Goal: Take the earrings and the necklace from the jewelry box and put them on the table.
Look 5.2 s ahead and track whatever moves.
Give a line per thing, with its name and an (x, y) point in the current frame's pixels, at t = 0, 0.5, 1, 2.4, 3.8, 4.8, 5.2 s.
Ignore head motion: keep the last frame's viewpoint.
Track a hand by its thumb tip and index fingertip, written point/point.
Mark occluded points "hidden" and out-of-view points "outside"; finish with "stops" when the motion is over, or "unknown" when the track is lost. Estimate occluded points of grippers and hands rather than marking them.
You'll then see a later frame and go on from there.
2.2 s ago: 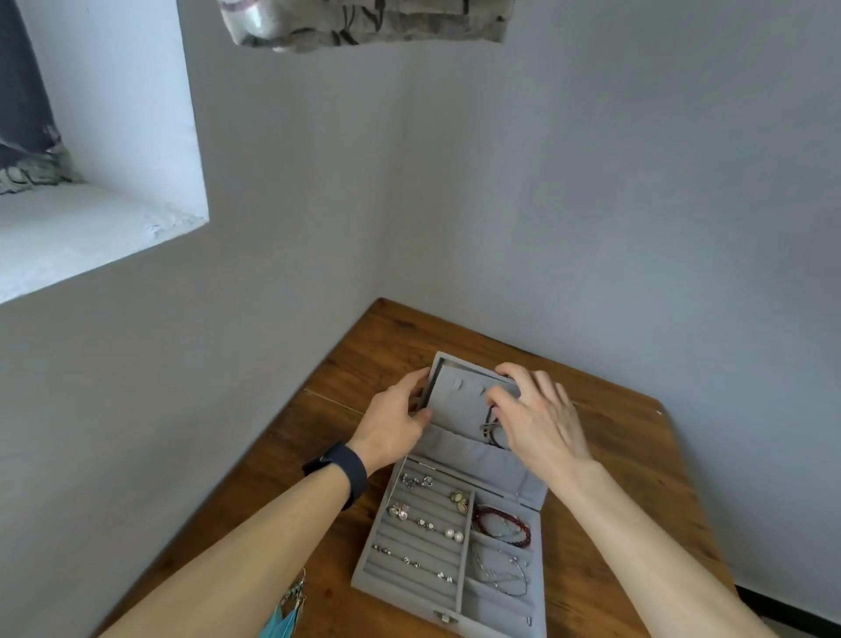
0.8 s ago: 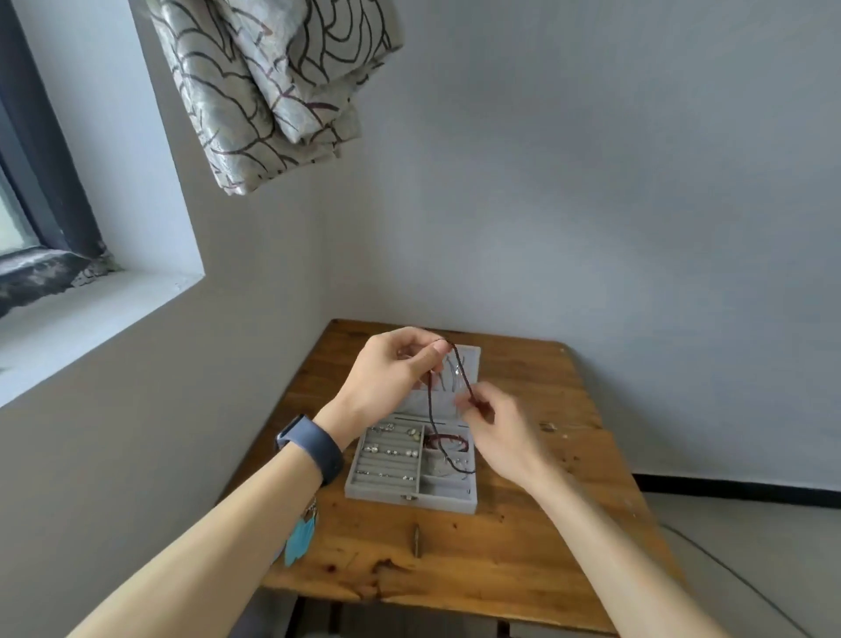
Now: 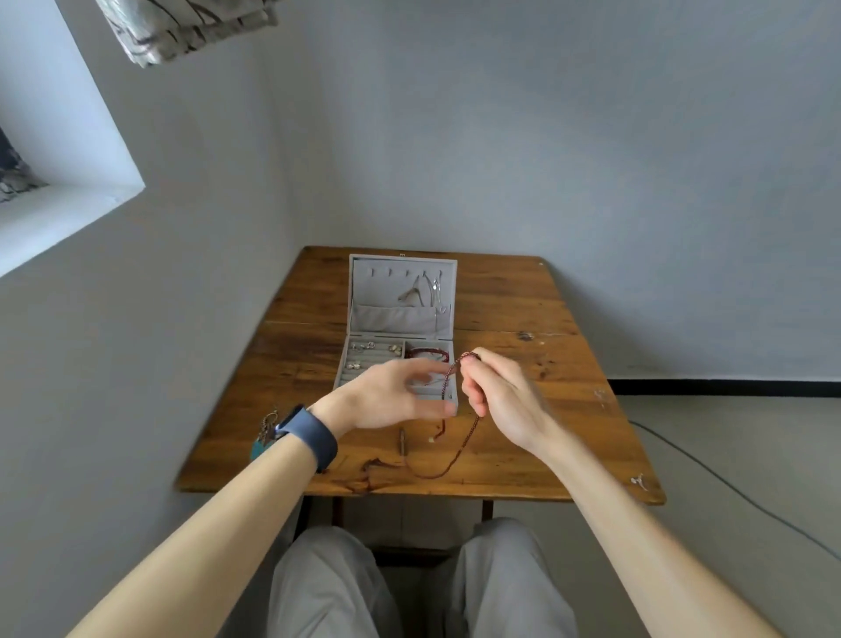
dark red cord necklace: (456, 421) (435, 358) (439, 408) (487, 471) (576, 430) stops
left hand: (459, 403)/(457, 374) (405, 319)/(412, 327) (415, 337)/(422, 349) (418, 439)/(428, 437) (566, 356)/(566, 357) (570, 357)/(568, 357) (573, 356)/(569, 357)
right hand: (465, 357)/(473, 390) (496, 417)/(483, 423) (485, 468)/(470, 454) (578, 495)/(574, 488) (627, 492)/(633, 490) (627, 490)/(639, 507) (638, 493)/(642, 505)

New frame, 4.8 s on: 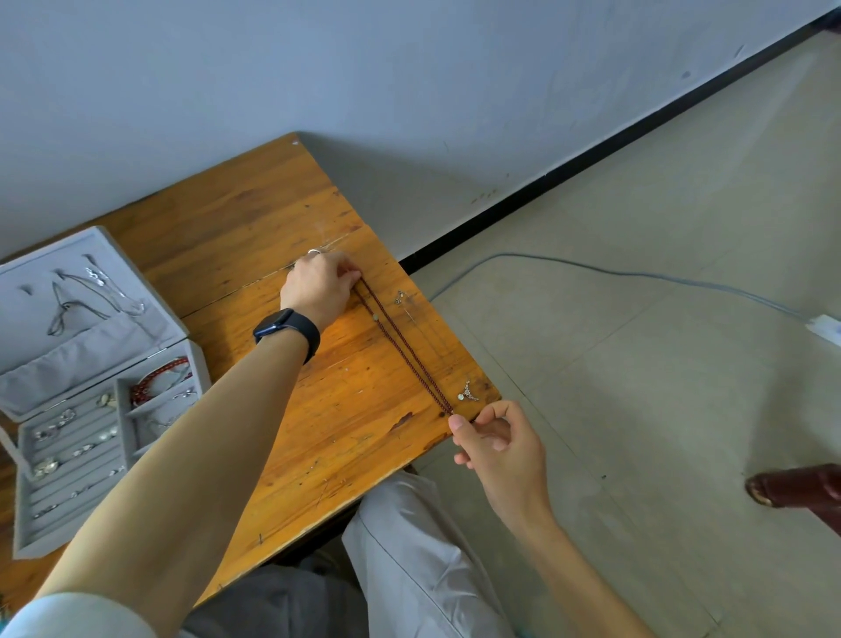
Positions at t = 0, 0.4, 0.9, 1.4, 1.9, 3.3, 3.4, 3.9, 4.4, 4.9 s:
dark red cord necklace: (403, 349) (409, 345) (405, 311) stops
brown cord necklace with white disc pendant: (70, 306) (70, 306) (70, 306) (70, 306) (70, 306) outside outside outside outside outside
left hand: (353, 269)/(354, 268) (353, 269)/(355, 269) (316, 372)/(312, 341) (109, 468)/(95, 417) outside outside outside outside unknown
right hand: (454, 420)/(475, 427) (466, 417)/(476, 425) (394, 415)/(386, 394) (174, 436)/(157, 404) (89, 337)/(70, 325) outside outside unknown

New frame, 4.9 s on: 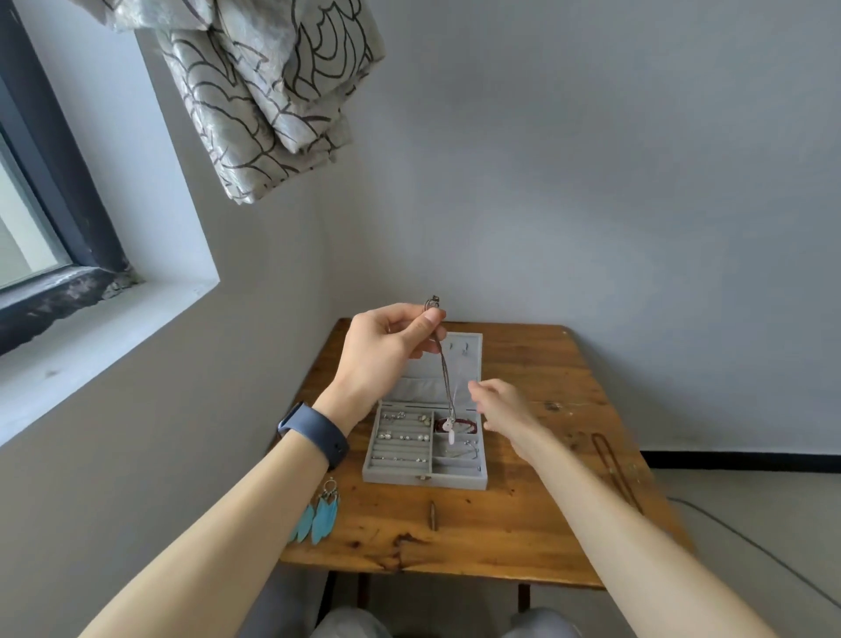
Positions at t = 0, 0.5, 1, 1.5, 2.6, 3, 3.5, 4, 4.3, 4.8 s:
brown cord necklace with white disc pendant: (444, 368) (418, 396) (424, 411) (425, 403) (476, 486) (485, 495) (492, 509) (566, 494) (591, 486) (593, 487)
left hand: (437, 309)/(441, 330) (396, 347)/(409, 362) (421, 374)/(430, 381) (423, 333)/(435, 342) (434, 399)/(439, 403) (438, 409)/(444, 411) (435, 408)/(436, 411) (535, 393)/(532, 392) (563, 392)/(561, 394) (573, 405)/(569, 403)
right hand: (470, 381)/(469, 392) (443, 413)/(437, 416) (473, 395)/(463, 399) (471, 411)/(472, 428) (522, 563)/(511, 576) (555, 612)/(544, 590) outside/(573, 608) (628, 634)/(628, 617) (643, 590)/(646, 589) (640, 570)/(642, 571)

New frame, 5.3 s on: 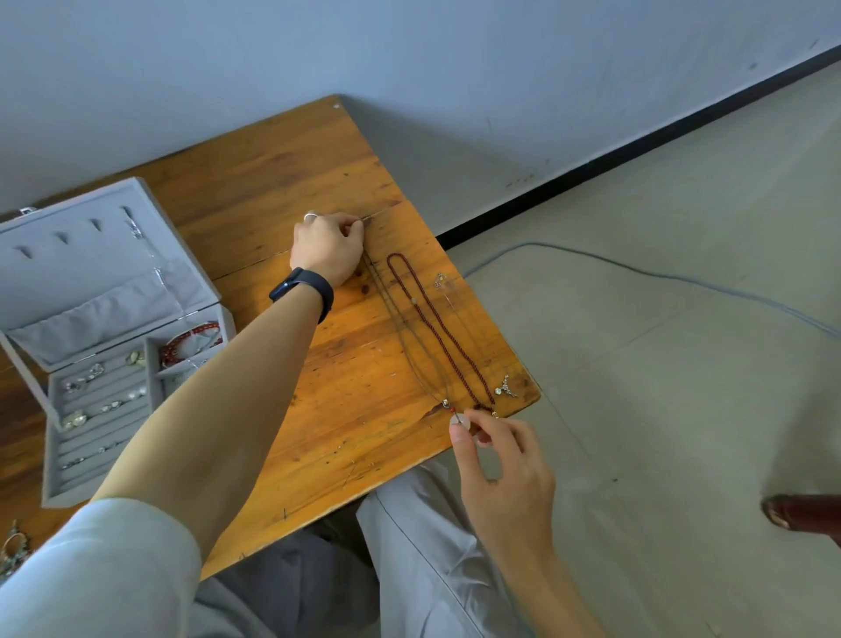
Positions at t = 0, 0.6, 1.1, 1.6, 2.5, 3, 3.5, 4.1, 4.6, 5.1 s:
thin silver chain necklace with pendant: (152, 260) (152, 260) (152, 260) (152, 271) (131, 232) outside outside outside (149, 535) (262, 481)
left hand: (358, 219)/(358, 220) (322, 305)/(313, 267) (136, 385)/(106, 333) (81, 411)/(26, 375) (95, 416)/(38, 382) outside outside outside outside/(15, 428) (159, 373)/(189, 356)
right hand: (458, 430)/(465, 416) (408, 383)/(399, 364) (197, 340)/(187, 310) (127, 243)/(144, 234) (69, 153)/(66, 151) outside outside outside (256, 550)/(244, 584) (335, 561)/(330, 555)

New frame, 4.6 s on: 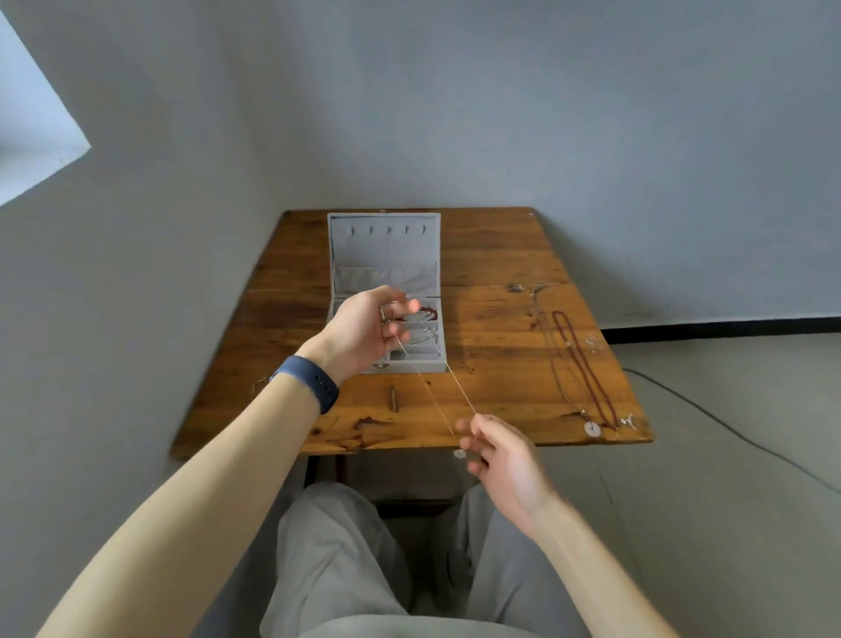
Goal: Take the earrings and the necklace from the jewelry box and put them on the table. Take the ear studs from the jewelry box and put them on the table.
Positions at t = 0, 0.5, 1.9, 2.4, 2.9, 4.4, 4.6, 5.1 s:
thin silver chain necklace with pendant: (438, 378) (484, 385) (499, 406) (532, 385) (529, 386) (553, 371) stops
left hand: (404, 297)/(407, 299) (471, 303)/(473, 305) (480, 331)/(486, 329) (530, 313)/(523, 315) (528, 311)/(530, 311) (398, 373)/(396, 342) (353, 340)/(352, 316) (343, 308)/(346, 301)
right hand: (473, 422)/(469, 431) (501, 462)/(505, 452) (551, 489)/(551, 476) (573, 433)/(582, 441) (569, 432)/(584, 446) (443, 363)/(437, 345) (411, 336)/(405, 321) (366, 302)/(360, 297)

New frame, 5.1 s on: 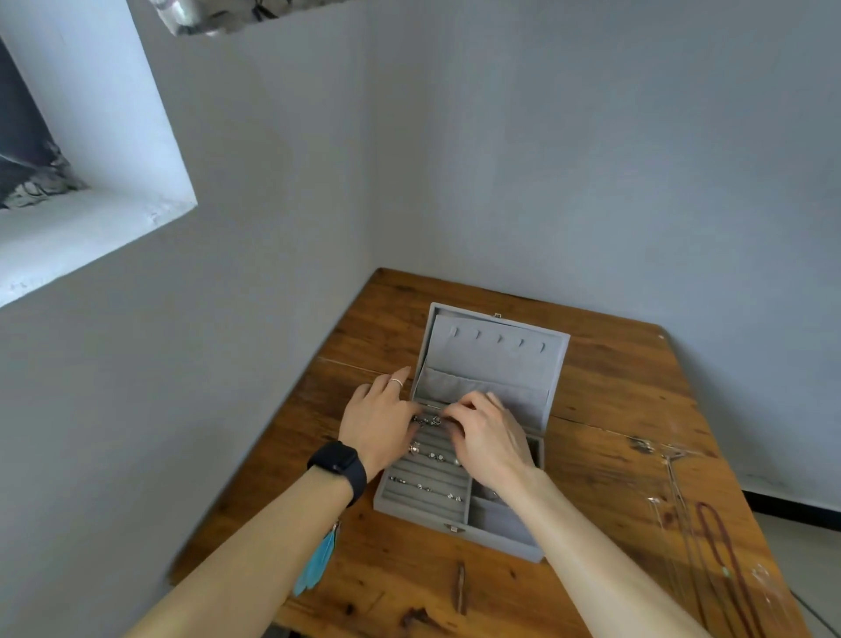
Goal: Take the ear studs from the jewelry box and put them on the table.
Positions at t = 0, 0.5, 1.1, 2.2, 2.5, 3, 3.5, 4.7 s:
small silver ear stud: (420, 418) (419, 407) (408, 479) outside outside outside outside (382, 583)
small silver ear stud: (436, 421) (437, 407) (483, 528) outside outside outside outside (399, 603)
left hand: (419, 420)/(424, 408) (418, 417)/(410, 413) (410, 489)/(414, 483) outside/(383, 617) outside outside outside (396, 563)/(393, 546)
right hand: (448, 421)/(441, 409) (444, 412)/(442, 411) (491, 523)/(471, 519) outside outside outside outside (406, 579)/(409, 576)

